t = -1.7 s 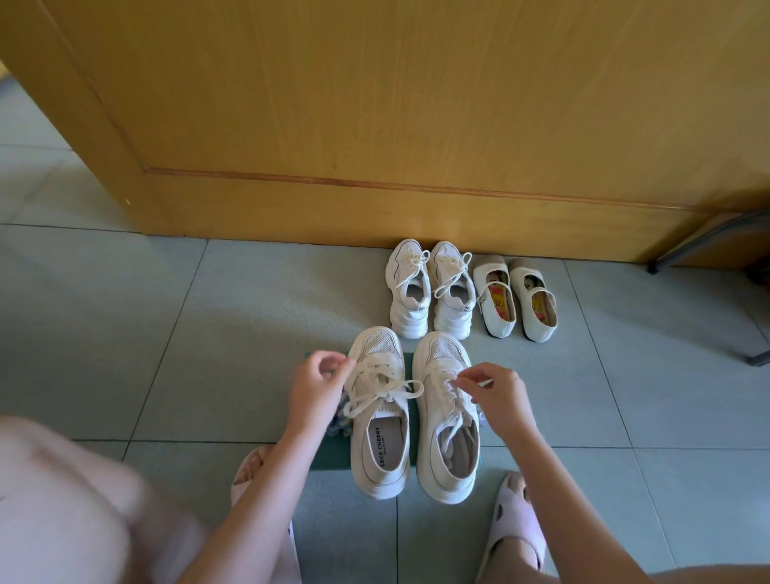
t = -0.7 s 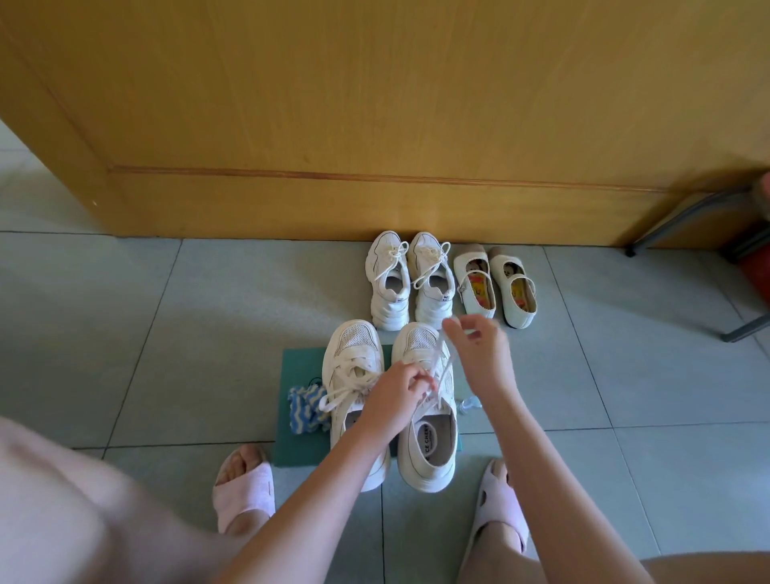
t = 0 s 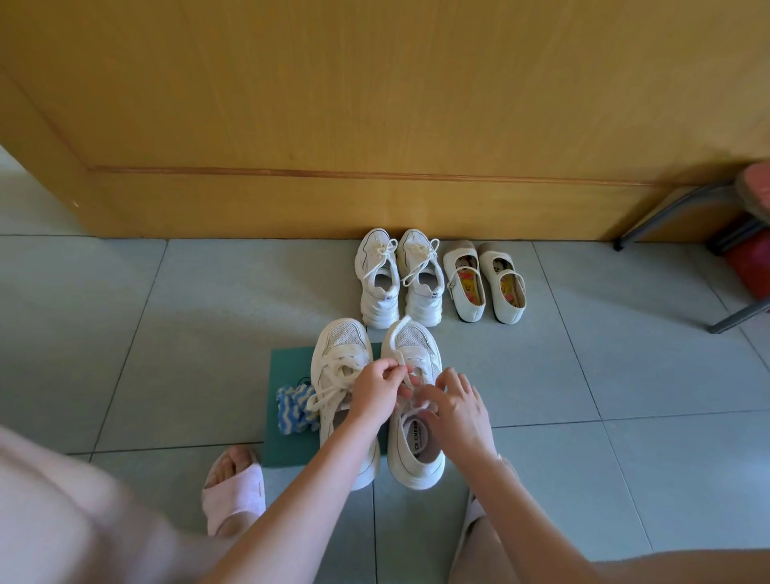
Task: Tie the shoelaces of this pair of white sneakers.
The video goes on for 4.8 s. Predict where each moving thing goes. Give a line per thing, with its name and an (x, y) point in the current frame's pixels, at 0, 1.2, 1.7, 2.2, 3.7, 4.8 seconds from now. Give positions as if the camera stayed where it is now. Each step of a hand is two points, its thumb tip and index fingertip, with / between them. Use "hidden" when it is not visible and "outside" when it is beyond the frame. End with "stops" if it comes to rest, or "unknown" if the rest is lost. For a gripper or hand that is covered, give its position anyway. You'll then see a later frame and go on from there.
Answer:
white shoelace: (408, 373) (418, 371) (418, 370) (418, 368) (415, 370) (421, 384)
left hand: (403, 363)/(410, 368) (419, 362)/(423, 368) (422, 375)/(423, 373) (423, 371)/(424, 364) (424, 370)/(424, 369) (413, 392)/(403, 375)
right hand: (417, 419)/(416, 407) (434, 370)/(434, 373) (436, 373)/(420, 368) (426, 372)/(415, 371) (424, 382)/(420, 374) (439, 385)/(444, 387)

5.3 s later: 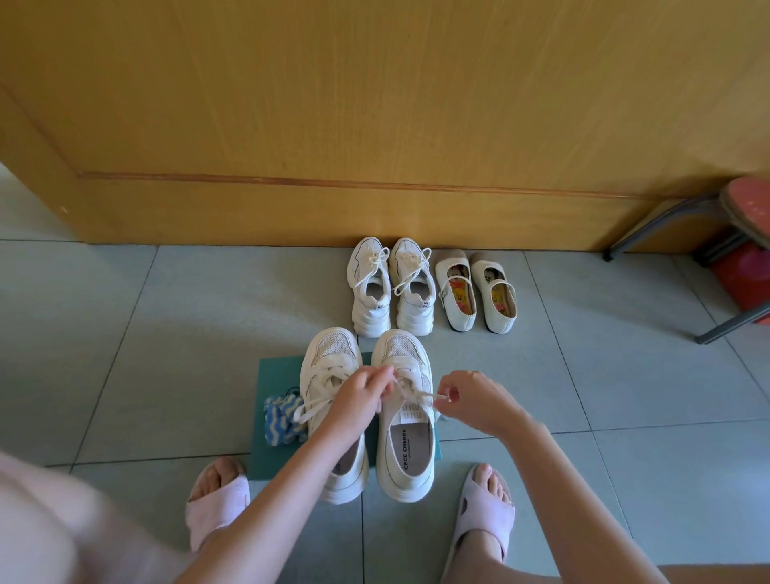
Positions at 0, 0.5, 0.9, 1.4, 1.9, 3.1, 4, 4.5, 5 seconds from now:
left hand: (392, 366)/(397, 394) (404, 366)/(417, 380) (431, 378)/(436, 378) (416, 372)/(419, 393) (407, 368)/(420, 373) (413, 388)/(414, 382) (408, 386)/(396, 384) (387, 387)/(380, 392) (379, 389)/(382, 393)
right hand: (434, 397)/(438, 397) (405, 371)/(420, 379) (402, 361)/(412, 371) (422, 377)/(415, 375) (429, 374)/(433, 376) (413, 398)/(413, 399) (430, 391)/(427, 396) (430, 391)/(438, 399) (441, 397)/(444, 401)

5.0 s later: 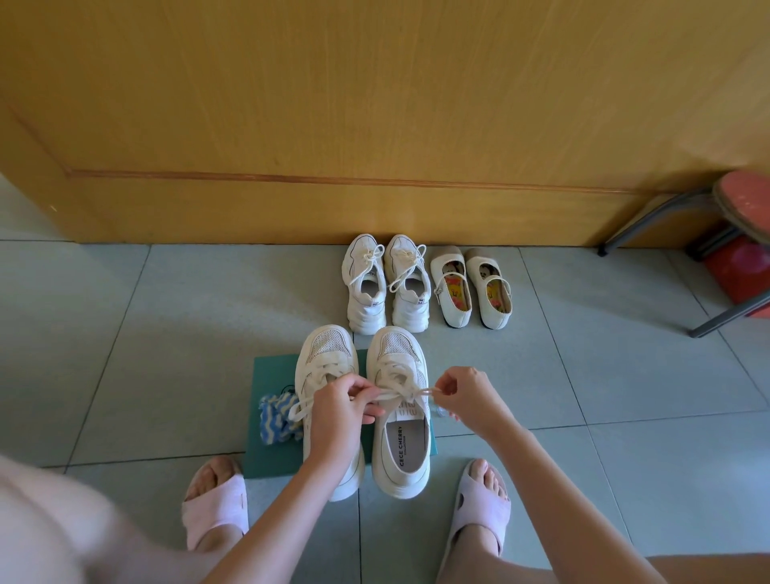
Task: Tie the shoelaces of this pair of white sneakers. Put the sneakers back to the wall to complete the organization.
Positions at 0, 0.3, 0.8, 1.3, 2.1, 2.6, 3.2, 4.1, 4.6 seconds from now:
white mesh sneaker: (326, 402) (326, 402) (326, 402) (326, 402) (328, 401) (333, 400) (251, 282) (262, 281) (265, 278)
white mesh sneaker: (399, 409) (399, 409) (399, 409) (399, 409) (397, 405) (401, 403) (316, 279) (311, 276) (309, 274)
white shoelace: (403, 393) (404, 394) (403, 396) (397, 391) (397, 391) (407, 384) (324, 255) (311, 255) (308, 256)
left hand: (374, 386)/(377, 390) (367, 387)/(370, 389) (361, 386)/(363, 387) (364, 396)/(352, 393) (373, 416)/(311, 375) (360, 423)/(306, 379) (276, 298)/(227, 267) (279, 294)/(246, 273) (287, 289)/(250, 268)
right hand: (436, 394)/(440, 397) (443, 396)/(442, 399) (448, 396)/(446, 402) (420, 379)/(443, 369) (368, 413)/(424, 384) (389, 412)/(427, 384) (310, 287)/(345, 268) (306, 277)/(330, 271) (295, 272)/(331, 268)

